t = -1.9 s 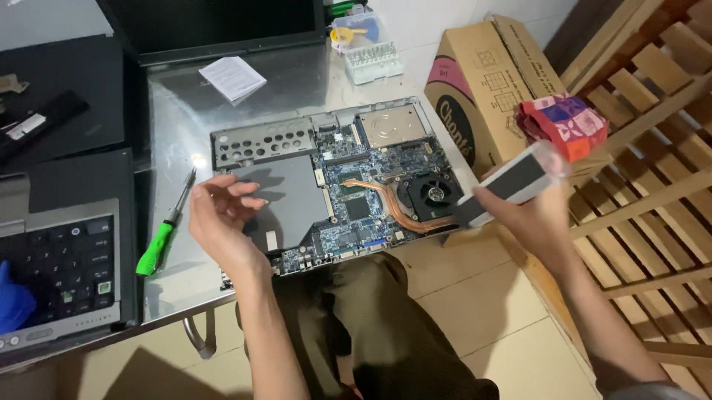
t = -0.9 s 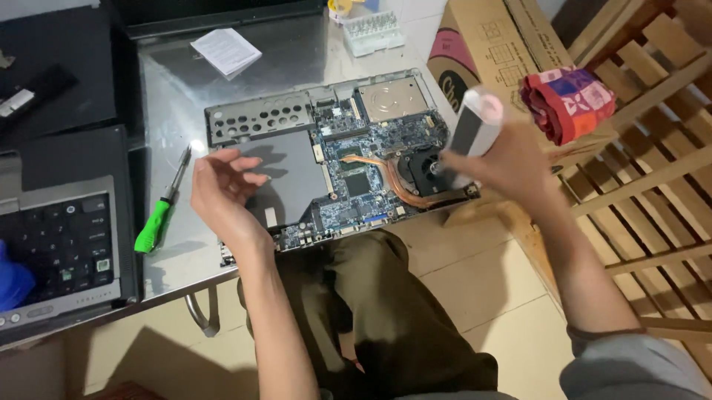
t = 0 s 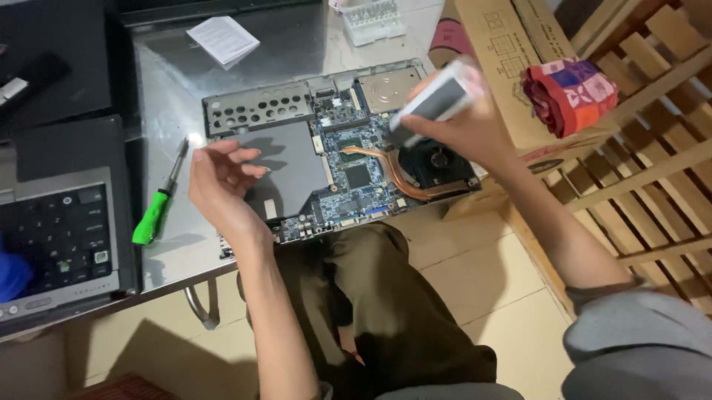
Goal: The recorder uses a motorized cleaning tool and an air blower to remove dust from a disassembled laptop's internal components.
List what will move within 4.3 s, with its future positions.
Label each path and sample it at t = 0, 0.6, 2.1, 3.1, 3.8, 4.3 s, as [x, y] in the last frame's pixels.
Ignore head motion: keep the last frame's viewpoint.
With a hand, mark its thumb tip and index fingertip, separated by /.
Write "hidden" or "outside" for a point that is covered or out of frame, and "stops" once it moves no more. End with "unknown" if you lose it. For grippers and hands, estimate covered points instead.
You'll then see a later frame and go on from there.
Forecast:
white and grey cleaning brush: [434, 104] [400, 88] [390, 148] [334, 90] [341, 52] [339, 53]
clear plastic brush cover: [467, 78] [422, 46] [408, 106] [341, 51] outside outside
left hand: [196, 157]/[233, 144] [194, 159]/[232, 148] [174, 164]/[219, 153] [182, 165]/[221, 154] [186, 171]/[225, 157] [186, 172]/[225, 159]
right hand: [411, 126]/[431, 77] [383, 111]/[385, 70] [371, 181]/[371, 153] [329, 117]/[322, 87] [322, 79]/[326, 51] [320, 76]/[321, 4]

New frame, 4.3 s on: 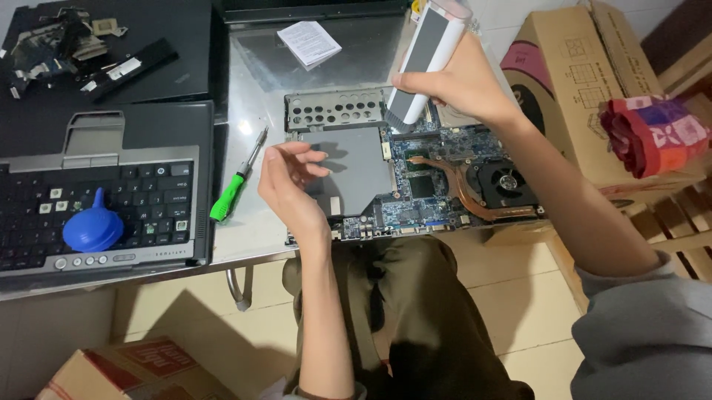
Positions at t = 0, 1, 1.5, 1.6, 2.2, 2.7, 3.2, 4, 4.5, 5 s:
white and grey cleaning brush: [426, 61] [385, 50] [339, 40] [340, 33] [300, 31] [298, 52] [332, 45] [373, 44] [394, 39] [302, 91]
clear plastic brush cover: [449, 9] [389, 35] [337, 6] outside outside [296, 25] [339, 5] outside [398, 3] [303, 60]
left hand: [270, 154]/[304, 147] [270, 155]/[305, 147] [254, 163]/[290, 151] [272, 155]/[304, 150] [504, 345]/[521, 335] [254, 151]/[264, 140] [252, 167]/[284, 162] [258, 167]/[290, 163] [259, 168]/[290, 165] [250, 178]/[275, 174]
right hand: [404, 82]/[419, 14] [370, 72]/[388, 46] [325, 69]/[338, 42] [327, 60]/[344, 36] [284, 54]/[302, 36] [282, 80]/[292, 41] [315, 68]/[326, 46] [362, 70]/[377, 48] [376, 68]/[388, 7] [285, 120]/[304, 93]

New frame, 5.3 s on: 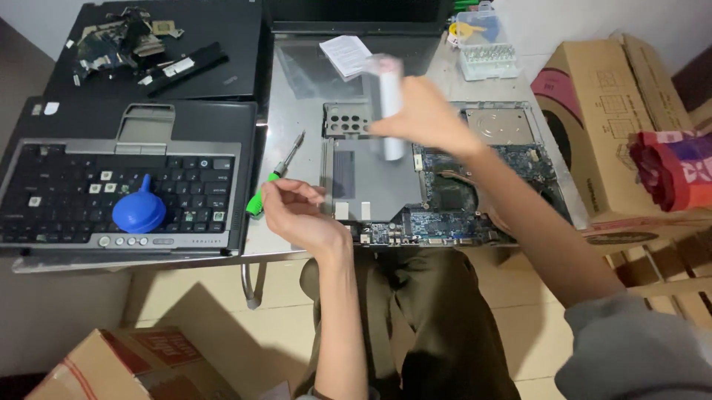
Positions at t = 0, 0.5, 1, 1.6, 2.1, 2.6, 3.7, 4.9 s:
white and grey cleaning brush: [385, 107] [390, 149] [294, 170] [378, 181] [415, 196] [429, 176] [440, 151] [456, 197]
clear plastic brush cover: [384, 67] [393, 103] [303, 179] [332, 172] [339, 189] [274, 213] stops
left hand: [265, 185]/[296, 187] [212, 203]/[244, 196] [290, 163]/[270, 148] [337, 166]/[348, 149] [372, 165]/[380, 161] [372, 138]/[373, 126] [390, 158]/[403, 148] [206, 179]/[255, 162]
right hand: [372, 130]/[393, 116] [371, 164]/[381, 126] [311, 160]/[296, 149] [369, 201]/[384, 196] [414, 205]/[414, 185] [430, 172]/[423, 173] [455, 135]/[439, 127] [440, 200]/[430, 153]

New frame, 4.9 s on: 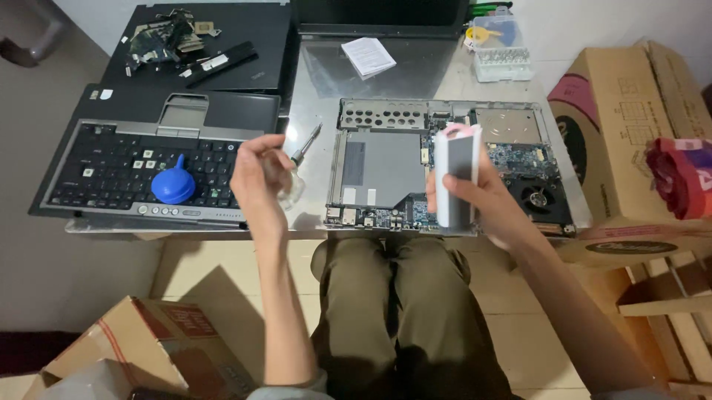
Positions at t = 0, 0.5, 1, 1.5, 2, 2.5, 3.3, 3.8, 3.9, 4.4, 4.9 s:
white and grey cleaning brush: [457, 178] [439, 198] [411, 220] [418, 190] [443, 196] [464, 220] [465, 232] [472, 235] [472, 237] [476, 246] [487, 261]
clear plastic brush cover: [291, 191] [285, 193] [359, 185] [379, 197] [390, 193] [394, 176] [416, 206] [418, 214] [418, 216] [426, 229] [433, 240]
left hand: [240, 148]/[281, 140] [300, 203]/[280, 189] [362, 188]/[353, 164] [385, 200]/[370, 186] [393, 202]/[385, 179] [396, 202]/[401, 144] [387, 224]/[420, 187] [392, 230]/[429, 192] [393, 231]/[431, 193] [413, 249]/[442, 202] [413, 262]/[439, 208]
right hand: [442, 179]/[436, 138] [426, 196]/[420, 157] [401, 229]/[382, 183] [407, 175]/[399, 163] [420, 187]/[408, 156] [457, 197]/[415, 186] [445, 191]/[429, 252] [450, 203]/[446, 256] [452, 207]/[445, 262] [468, 239]/[440, 259] [465, 243]/[427, 269]

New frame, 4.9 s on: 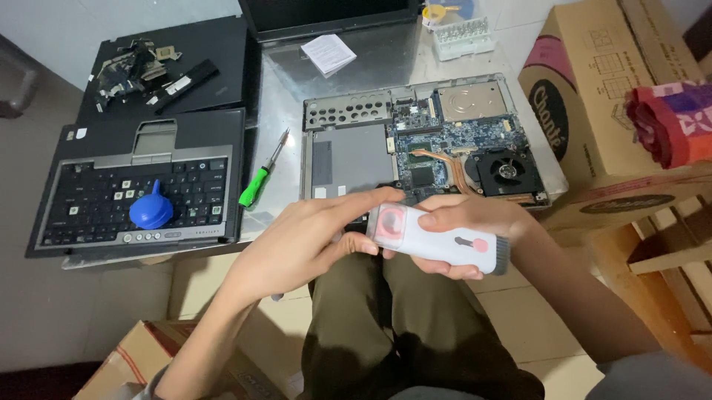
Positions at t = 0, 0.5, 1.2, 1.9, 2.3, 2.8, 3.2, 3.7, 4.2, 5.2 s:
white and grey cleaning brush: [441, 238] [425, 233] [377, 157] [372, 149] [280, 160] stops
clear plastic brush cover: [388, 224] [378, 207] [370, 168] [364, 135] [286, 135] [286, 142] [290, 139] stops
small clear spray bottle: hidden hidden [350, 151] [570, 97] [538, 111] [413, 151] [392, 167] [416, 176] [478, 26] [385, 0]
small clear spray bottle cap: hidden hidden hidden [596, 88] [561, 99] [409, 127] [384, 155] [220, 93] [226, 137] [233, 141]
left hand: [372, 250]/[391, 193] [362, 233]/[392, 170] [323, 130]/[335, 114] [416, 167]/[392, 157] [297, 185]/[292, 157] [296, 159]/[281, 154] [354, 134]/[380, 128] [197, 89]/[230, 70] [207, 140]/[233, 118] [216, 142]/[240, 122]
right hand: [426, 222]/[397, 253] [408, 216]/[380, 239] [373, 142]/[374, 125] [522, 124]/[512, 119] [491, 139]/[486, 135] [425, 130]/[398, 170] [396, 150]/[382, 190] [415, 161]/[392, 139] [461, 30]/[443, 21] [327, 4]/[360, 16]

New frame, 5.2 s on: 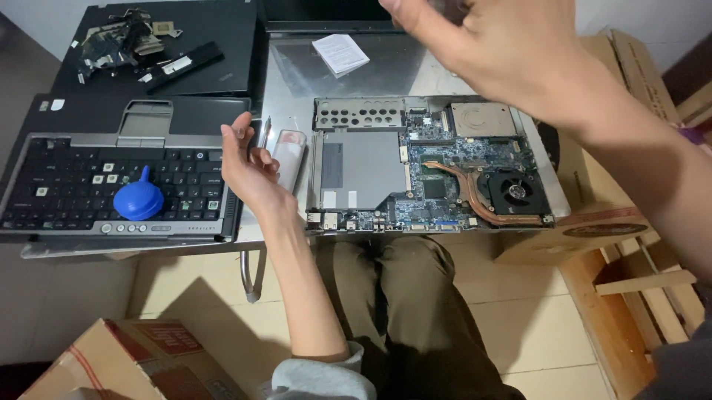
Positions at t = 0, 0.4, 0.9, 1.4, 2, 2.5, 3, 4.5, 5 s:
small clear spray bottle: [447, 9] outside [447, 12] [481, 10] hidden hidden hidden [362, 132] [371, 37]
right hand: [390, 2]/[412, 21] outside/[440, 10] [439, 17]/[415, 2] outside/[442, 1] [612, 3]/[604, 30] unknown

